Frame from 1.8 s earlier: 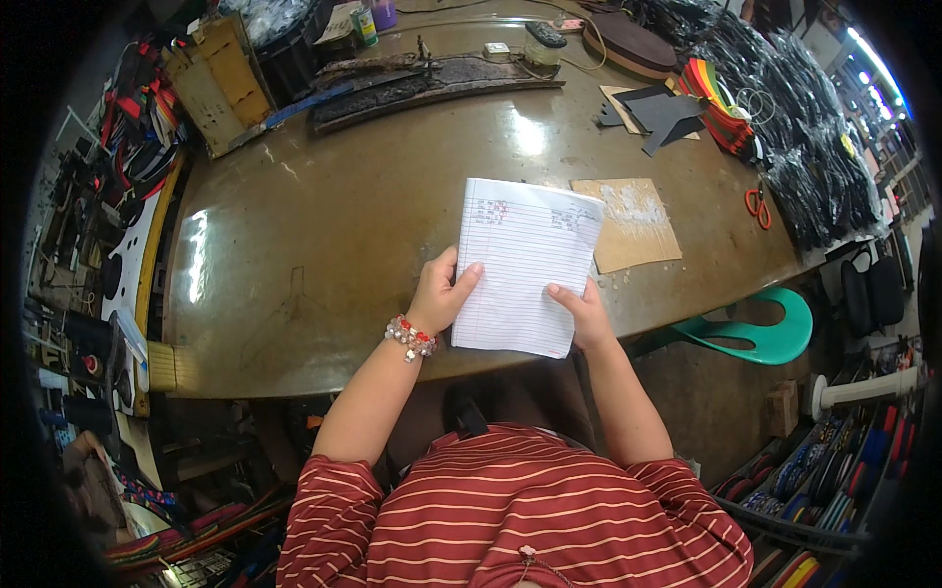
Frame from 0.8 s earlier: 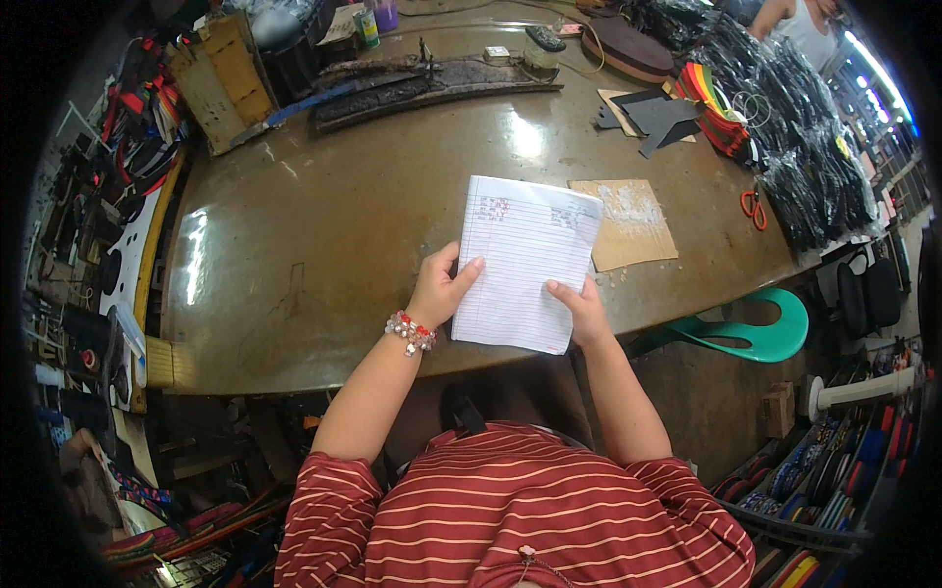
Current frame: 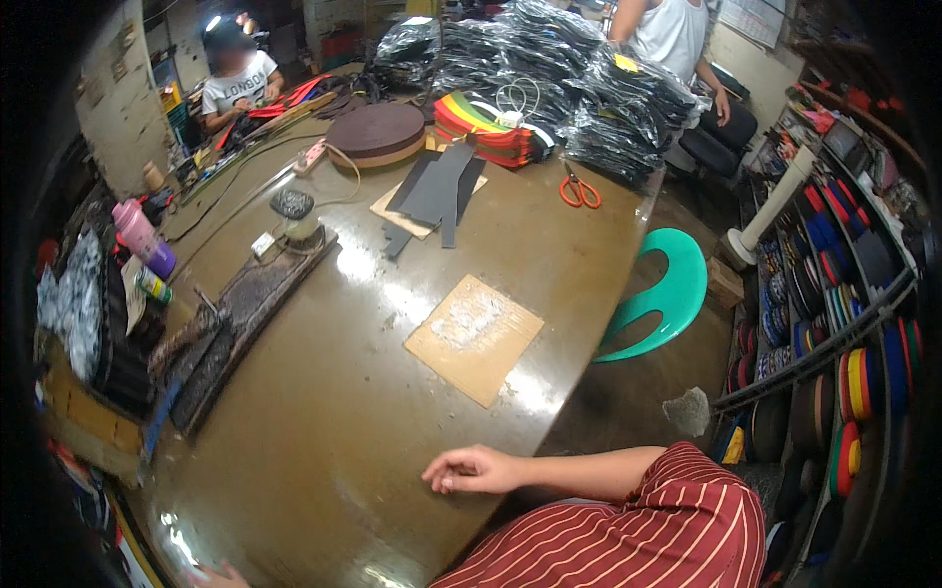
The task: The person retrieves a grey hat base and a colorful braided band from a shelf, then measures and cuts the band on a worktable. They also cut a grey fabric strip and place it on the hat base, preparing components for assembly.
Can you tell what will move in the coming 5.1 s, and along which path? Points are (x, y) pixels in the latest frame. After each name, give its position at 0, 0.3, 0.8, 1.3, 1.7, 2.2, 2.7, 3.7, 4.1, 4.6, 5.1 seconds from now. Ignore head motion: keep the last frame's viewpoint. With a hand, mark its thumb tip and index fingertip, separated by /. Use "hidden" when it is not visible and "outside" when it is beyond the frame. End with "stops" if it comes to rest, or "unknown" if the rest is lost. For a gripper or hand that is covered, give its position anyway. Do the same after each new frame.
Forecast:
left hand: (221, 562)/(178, 565) (263, 457)/(245, 431) (500, 466)/(505, 443) (732, 355)/(733, 343) (671, 394)/(674, 389) (629, 371)/(632, 372) (724, 334)/(732, 329) (735, 256)/(739, 233) (801, 273)/(807, 239) (789, 291)/(800, 237) (835, 322)/(848, 332)
right hand: (446, 485)/(428, 479) (440, 473)/(427, 472) (585, 446)/(580, 428) (761, 412)/(759, 406) (735, 420)/(736, 411) (752, 422)/(756, 422) (819, 323)/(820, 301) (849, 278)/(846, 264) (844, 293)/(834, 289) (848, 287)/(837, 266) (882, 330)/(882, 324)

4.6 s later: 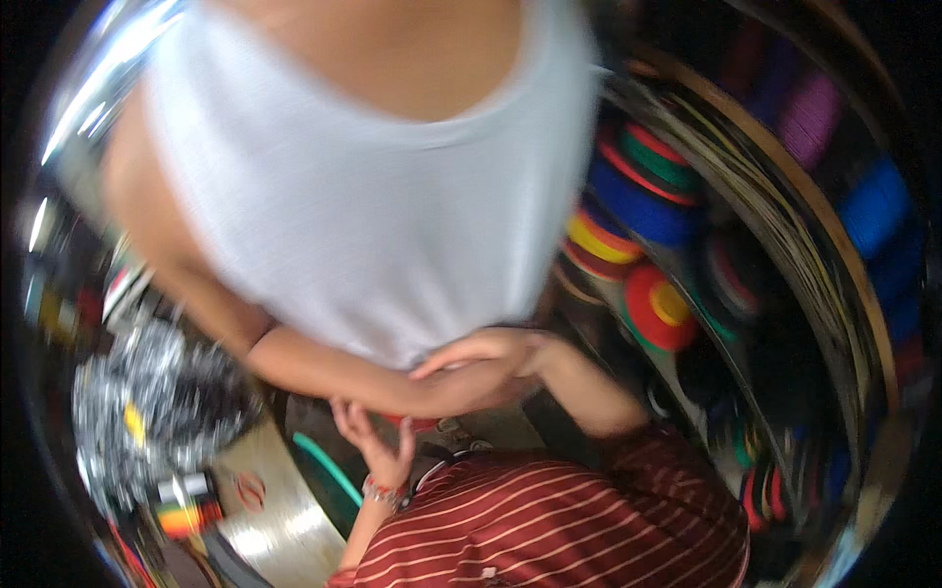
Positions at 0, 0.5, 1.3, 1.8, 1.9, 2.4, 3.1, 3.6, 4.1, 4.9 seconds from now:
left hand: (407, 419)/(351, 398) (484, 390)/(510, 390) (478, 407)/(491, 388) (472, 405)/(493, 420) (470, 405)/(492, 421) (483, 393)/(507, 411) (442, 451)/(458, 441) (427, 479)/(446, 469) (426, 482)/(447, 473) (424, 453)/(444, 445)
right hand: (456, 381)/(416, 376) (566, 343)/(561, 330) (476, 420)/(475, 397) (458, 468)/(473, 448) (456, 468)/(470, 448) (440, 476)/(453, 453) (440, 478)/(447, 459) (429, 462)/(432, 457) (422, 465)/(425, 463) (427, 470)/(436, 453)

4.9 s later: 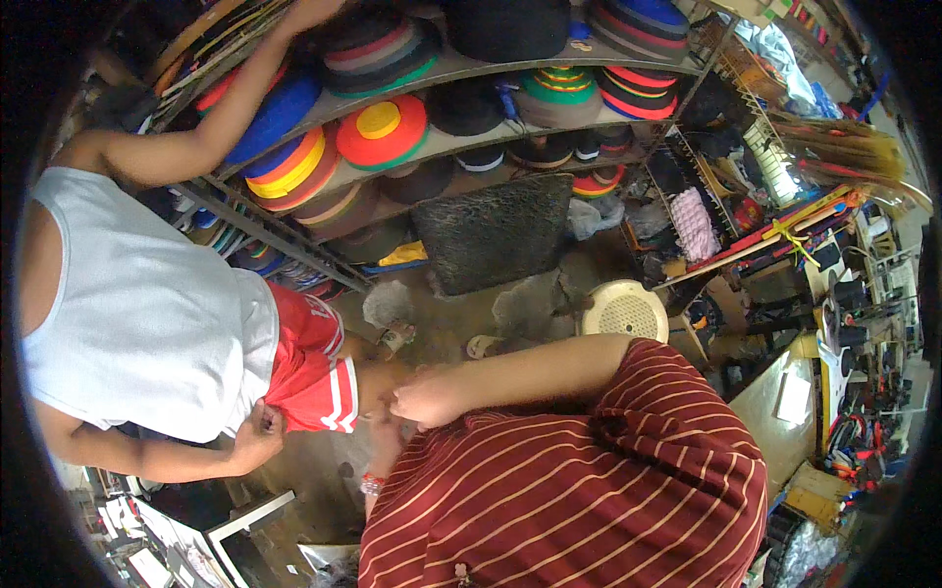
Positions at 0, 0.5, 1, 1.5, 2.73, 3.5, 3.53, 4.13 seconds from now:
left hand: (414, 423)/(409, 400) (398, 457)/(391, 448) (443, 449)/(441, 439) (436, 422)/(434, 420) (205, 366)/(210, 362) (171, 271)/(183, 268) (172, 272)/(183, 269) (178, 279)/(186, 279)
right hand: (425, 428)/(413, 412) (430, 419)/(411, 399) (414, 407)/(388, 391) (377, 326)/(351, 325) (201, 252)/(203, 255) (211, 223)/(221, 223) (210, 223)/(221, 223) (197, 268)/(216, 265)

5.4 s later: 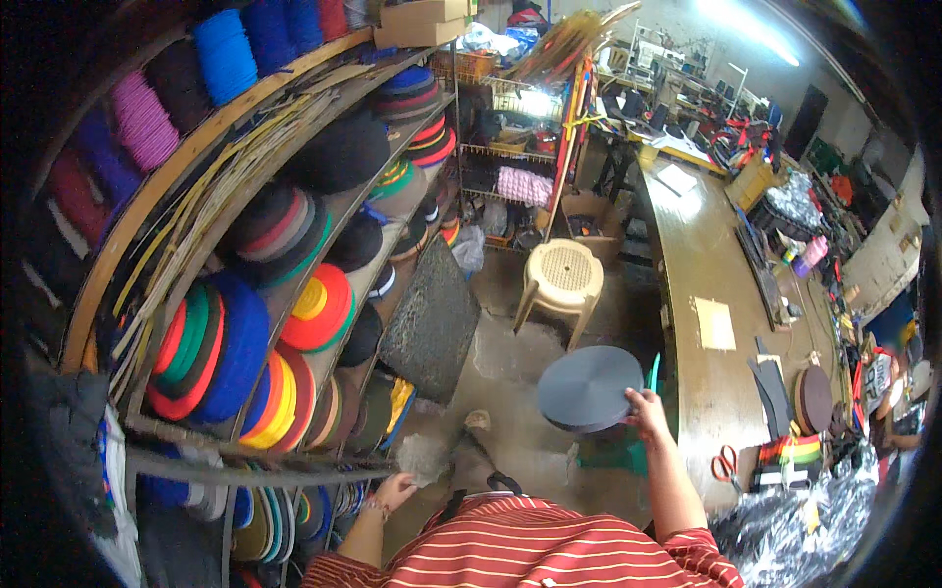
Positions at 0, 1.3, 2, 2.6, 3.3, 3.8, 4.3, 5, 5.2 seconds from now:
grey round webbing roll (hat base): (590, 388) (719, 286) stops
red, yellow and green striped band: hidden hidden (389, 5) (492, 125) (641, 301) (706, 213) (759, 190) (737, 279) (737, 279)
left hand: (413, 486)/(408, 475) (353, 42)/(358, 37) outside (657, 127)/(659, 113) (553, 247)/(564, 246) (713, 136)/(728, 160) (703, 52)/(708, 57) (587, 226)/(579, 228) (575, 251)/(568, 256)
right hand: (629, 391)/(631, 391) (639, 236)/(639, 235) (561, 174)/(559, 175) (607, 119)/(600, 108) (714, 193)/(721, 199) (709, 180)/(711, 190) (761, 214)/(754, 224) (690, 282)/(705, 277) (669, 279)/(682, 269)

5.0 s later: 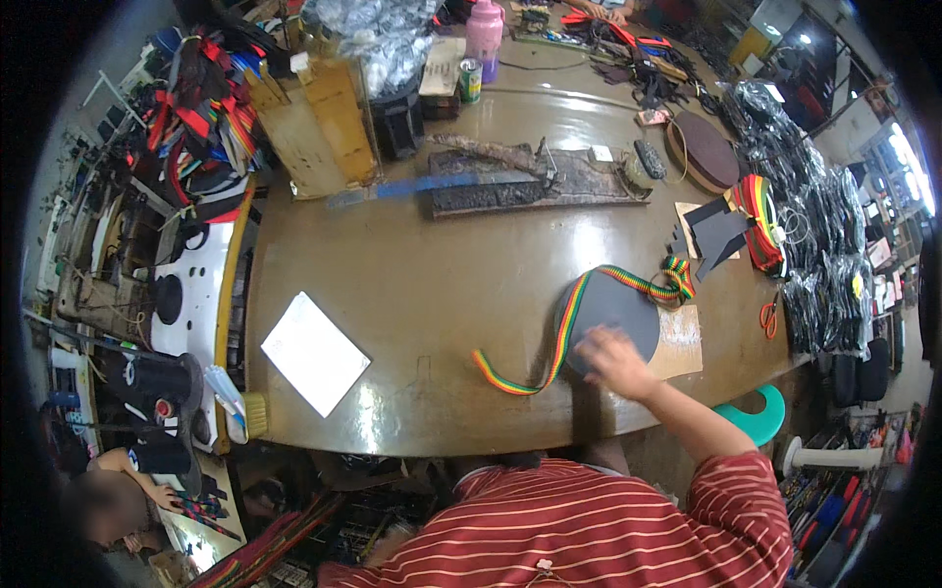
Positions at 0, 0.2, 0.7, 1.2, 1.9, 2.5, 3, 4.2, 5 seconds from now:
grey round webbing roll (hat base): (608, 319) (606, 327) (608, 322) (610, 343) stops
red, yellow and green striped band: (589, 279) (589, 279) (589, 279) (589, 279) (589, 279) (589, 279) (589, 279) (595, 340) (618, 347)
dark wooden cutter board with blue ruler: (530, 182) (530, 182) (530, 182) (530, 182) (530, 174) (524, 237) (514, 260) stops
left hand: (426, 498)/(436, 507) (455, 493)/(463, 497) (456, 451)/(458, 449) (431, 507)/(426, 504) (413, 209)/(411, 203) (379, 259)/(383, 251) (385, 286)/(377, 273) (515, 384)/(511, 361) (502, 367)/(500, 359)
right hand: (595, 377)/(586, 346) (573, 405)/(555, 382) (565, 404)/(551, 377) (608, 336)/(614, 321) (648, 194)/(652, 177) (647, 257)/(654, 234) (615, 230)/(618, 214) (555, 393)/(548, 377) (510, 370)/(514, 361)

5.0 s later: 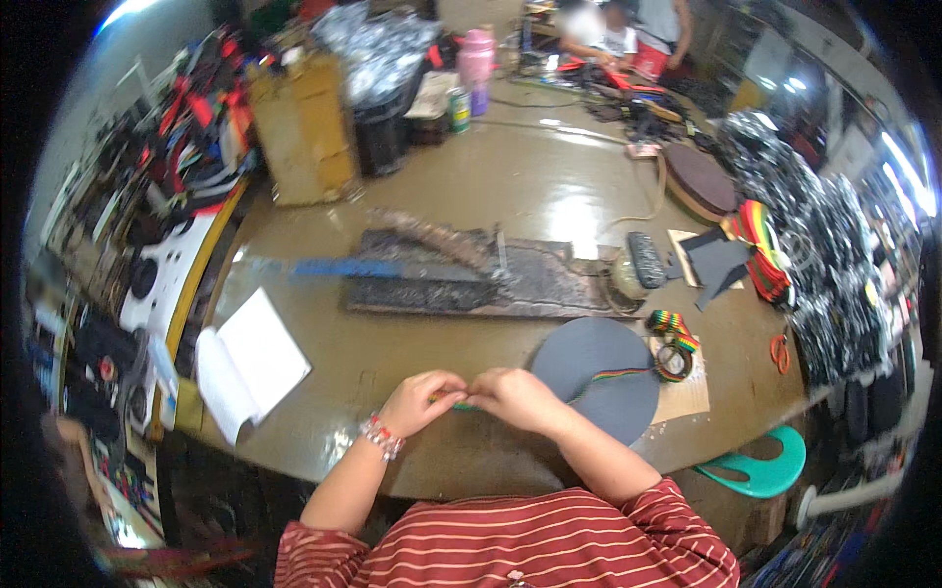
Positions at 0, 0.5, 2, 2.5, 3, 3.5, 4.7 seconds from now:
white lined notebook: (258, 357) (258, 357) (258, 357) (356, 341) (367, 338) (384, 349) (375, 348)
red, yellow and green striped band: (603, 376) (588, 392) (582, 396) (598, 386) stops
blue and white pen: hidden hidden (155, 383) (491, 379) (367, 306) (336, 284) (338, 347)
left hand: (460, 397)/(459, 388) (268, 425)/(268, 433) (154, 369)/(149, 371) (319, 336)/(321, 330) (303, 339)/(289, 320) (317, 350)/(296, 322) (322, 359)/(317, 327)
right hand: (470, 401)/(477, 392) (481, 397)/(490, 394) (482, 381)/(484, 369) (450, 380)/(451, 367) (322, 325)/(343, 328) (310, 303)/(329, 311) (342, 347)/(373, 332)

